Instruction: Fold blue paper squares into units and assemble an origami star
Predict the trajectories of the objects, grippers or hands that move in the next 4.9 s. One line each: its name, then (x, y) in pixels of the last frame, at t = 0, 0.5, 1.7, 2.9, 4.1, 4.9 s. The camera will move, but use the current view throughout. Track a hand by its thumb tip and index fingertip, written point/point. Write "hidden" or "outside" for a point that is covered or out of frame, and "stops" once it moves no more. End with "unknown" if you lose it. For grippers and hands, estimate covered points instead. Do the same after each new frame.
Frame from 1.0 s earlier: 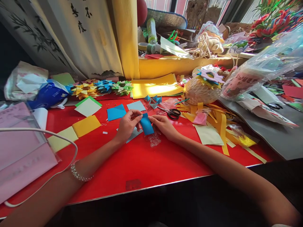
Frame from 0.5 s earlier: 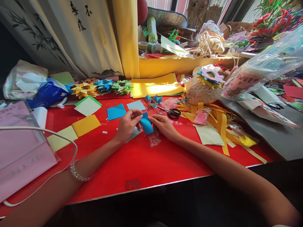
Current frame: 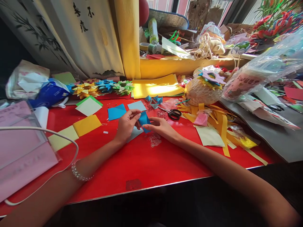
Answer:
blue origami paper: (144, 120) (147, 116) (151, 115) (148, 119) (152, 127) (147, 136)
left hand: (141, 114)/(142, 113) (142, 114)/(141, 108) (148, 120)/(145, 111) (148, 118)/(147, 118) (147, 118)/(146, 121) (142, 114)/(142, 120)
right hand: (144, 126)/(143, 125) (151, 118)/(151, 122) (157, 112)/(157, 116) (154, 114)/(154, 118) (152, 117)/(151, 121) (146, 126)/(147, 132)

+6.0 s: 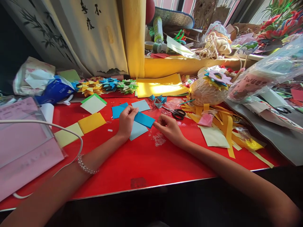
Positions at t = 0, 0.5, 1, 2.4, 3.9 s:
blue origami paper: (144, 120) (148, 125) (151, 119) (158, 124) (159, 120)
left hand: (138, 107)/(136, 115) (144, 112)/(139, 119) (150, 114)/(148, 110) (152, 124)/(155, 123) (152, 120)/(149, 123)
right hand: (155, 123)/(161, 127) (147, 131)/(145, 116) (155, 119)/(152, 113) (158, 116)/(154, 120) (157, 117)/(158, 122)

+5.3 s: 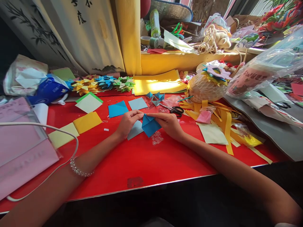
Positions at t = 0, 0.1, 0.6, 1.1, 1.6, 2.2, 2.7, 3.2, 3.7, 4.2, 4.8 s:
blue origami paper: (151, 125) (150, 126) (152, 128) (151, 130) (147, 116) (157, 119) (153, 118) (151, 121) (151, 122) (150, 125) (151, 127)
left hand: (144, 113)/(145, 119) (144, 112)/(144, 119) (148, 116)/(147, 119) (148, 116)/(147, 120) (139, 108)/(139, 113) (149, 116)/(147, 117) (146, 115)/(144, 110) (145, 114)/(144, 110) (144, 112)/(146, 114) (146, 115)/(145, 113) (148, 117)/(147, 116)
right hand: (156, 118)/(147, 115) (155, 118)/(146, 116) (154, 113)/(148, 113) (150, 119)/(150, 128) (160, 106)/(160, 113) (153, 121)/(154, 118) (156, 113)/(152, 112) (156, 117)/(148, 114) (157, 116)/(149, 116) (153, 120)/(147, 117) (151, 120)/(154, 127)

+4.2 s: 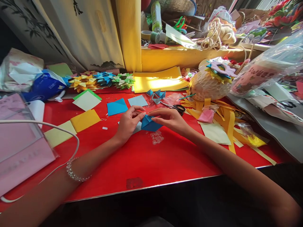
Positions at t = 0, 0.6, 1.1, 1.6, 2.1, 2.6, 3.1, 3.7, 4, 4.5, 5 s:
blue origami paper: (150, 124) (151, 126) (151, 110) (152, 116) (150, 118) (153, 118) (150, 115) (152, 116) (152, 118) (151, 120) (150, 122)
left hand: (146, 113)/(145, 111) (148, 116)/(147, 115) (144, 111)/(143, 110) (151, 116)/(149, 117) (149, 113)/(148, 113) (148, 116)/(151, 112) (146, 112)/(147, 109) (150, 117)/(148, 113) (151, 117)/(148, 118) (151, 118)/(147, 121) (150, 115)/(149, 120)
right hand: (154, 119)/(147, 115) (151, 119)/(155, 126) (154, 113)/(151, 116) (152, 119)/(152, 122) (154, 114)/(152, 117) (158, 111)/(152, 110) (154, 114)/(149, 113) (155, 115)/(152, 112) (152, 120)/(151, 120) (150, 121)/(150, 124) (150, 123)/(150, 126)

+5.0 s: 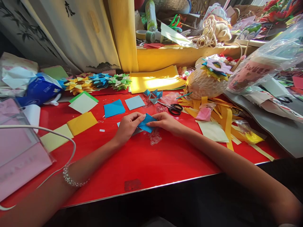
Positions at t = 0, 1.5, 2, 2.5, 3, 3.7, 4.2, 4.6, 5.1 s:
blue origami paper: (147, 123) (148, 118) (150, 119) (145, 119) (146, 117) (145, 114) stops
left hand: (147, 116)/(146, 121) (144, 121)/(152, 121) (146, 116)/(145, 125) (143, 115)/(137, 119) (143, 116)/(149, 114) (142, 113)/(141, 112) (143, 114)/(144, 116) (142, 113)/(143, 112) (145, 116)/(144, 109)
right hand: (147, 124)/(147, 127) (152, 114)/(151, 116) (151, 115)/(151, 117) (149, 119)/(147, 123) (149, 119)/(148, 113) (150, 120)/(152, 118) (150, 115)/(151, 115) stops

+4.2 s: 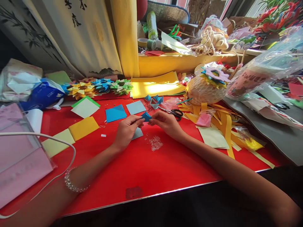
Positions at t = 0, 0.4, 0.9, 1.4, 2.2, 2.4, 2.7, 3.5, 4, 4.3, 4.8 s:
blue origami paper: (146, 117) (146, 118) (146, 117) (147, 117) (146, 123) (146, 125) (145, 125) (146, 123) stops
left hand: (145, 119)/(146, 121) (144, 118)/(145, 117) (146, 121)/(145, 114) (143, 117)/(142, 118) (147, 121)/(146, 123) (148, 122)/(147, 122) (147, 120)/(145, 123) (147, 120)/(143, 126) (148, 121)/(142, 126) (149, 123)/(144, 127) (148, 122)/(147, 126)
right hand: (151, 121)/(153, 121) (151, 120)/(152, 121) (152, 119)/(154, 121) (153, 119)/(154, 121) (150, 125)/(147, 123) (150, 125)/(146, 126) (149, 125)/(149, 131) (150, 123)/(153, 128) (153, 118)/(155, 126) (152, 120)/(154, 125) (152, 122)/(152, 125)

